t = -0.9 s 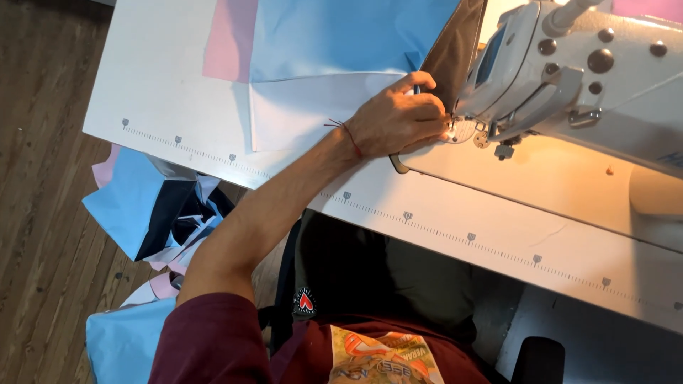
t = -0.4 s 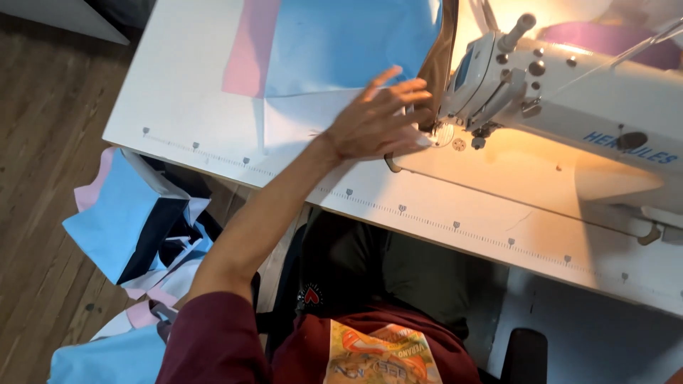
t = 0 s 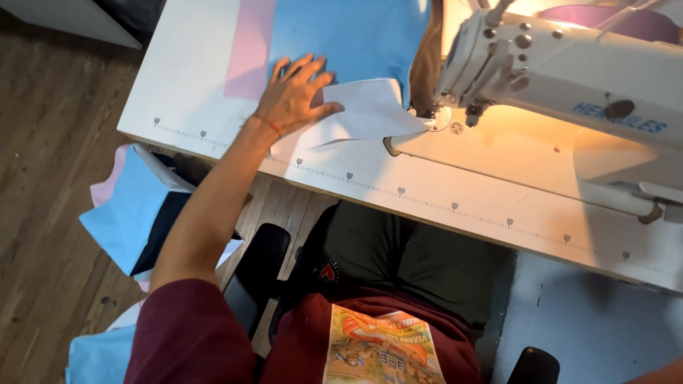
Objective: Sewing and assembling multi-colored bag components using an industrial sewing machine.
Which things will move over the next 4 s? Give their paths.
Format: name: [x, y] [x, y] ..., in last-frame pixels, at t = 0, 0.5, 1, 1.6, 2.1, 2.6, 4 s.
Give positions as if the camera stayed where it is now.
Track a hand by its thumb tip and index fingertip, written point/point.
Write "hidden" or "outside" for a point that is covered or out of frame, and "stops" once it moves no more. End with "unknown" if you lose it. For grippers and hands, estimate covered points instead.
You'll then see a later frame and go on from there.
blue, white, black and pink fabric bag: [336, 48] [299, 187] [318, 196] [298, 185] [300, 192] [292, 180] [288, 173]
left hand: [340, 114]/[331, 83] [383, 225]/[360, 222] [366, 109]/[391, 92] [366, 93]/[373, 93] [395, 112]/[398, 106] [404, 164]/[414, 115] [396, 170]/[410, 120]

